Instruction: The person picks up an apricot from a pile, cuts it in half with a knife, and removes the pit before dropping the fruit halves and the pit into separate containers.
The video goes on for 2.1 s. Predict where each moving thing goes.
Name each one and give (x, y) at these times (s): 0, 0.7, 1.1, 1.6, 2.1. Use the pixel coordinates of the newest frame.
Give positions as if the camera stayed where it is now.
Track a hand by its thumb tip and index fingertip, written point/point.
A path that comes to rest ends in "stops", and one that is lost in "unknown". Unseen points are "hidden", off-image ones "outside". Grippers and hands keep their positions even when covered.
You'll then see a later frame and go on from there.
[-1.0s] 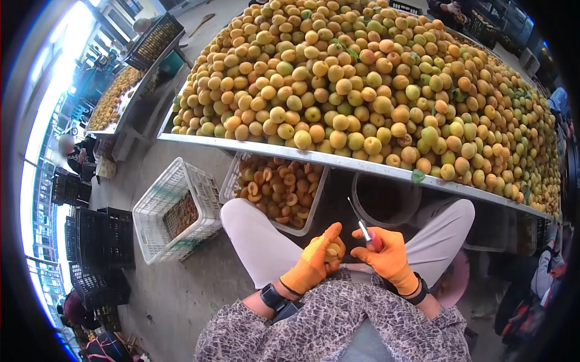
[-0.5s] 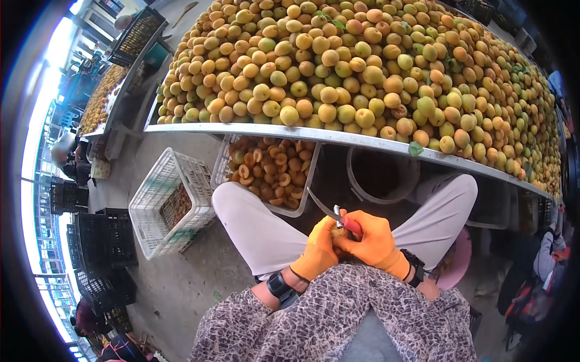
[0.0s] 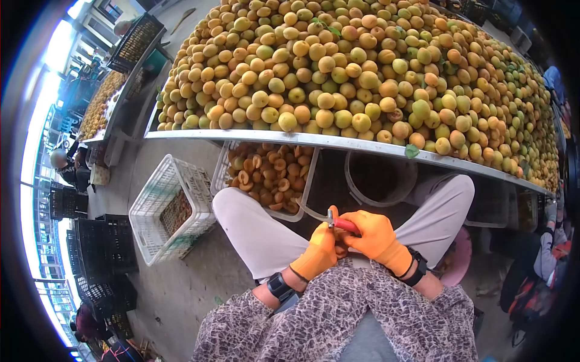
red-handled knife: (331, 221) (314, 238) (314, 241) (361, 203) (322, 225)
yellow apricot: (340, 239) hidden hidden (327, 233) (325, 241)
left hand: (330, 204)/(344, 227) (346, 241)/(340, 228) (344, 224)/(346, 227) (327, 212)/(335, 220) (323, 221)/(340, 215)
right hand: (345, 233)/(345, 217) (333, 246)/(337, 226) (336, 248)/(340, 231) (351, 232)/(353, 228) (322, 252)/(325, 225)

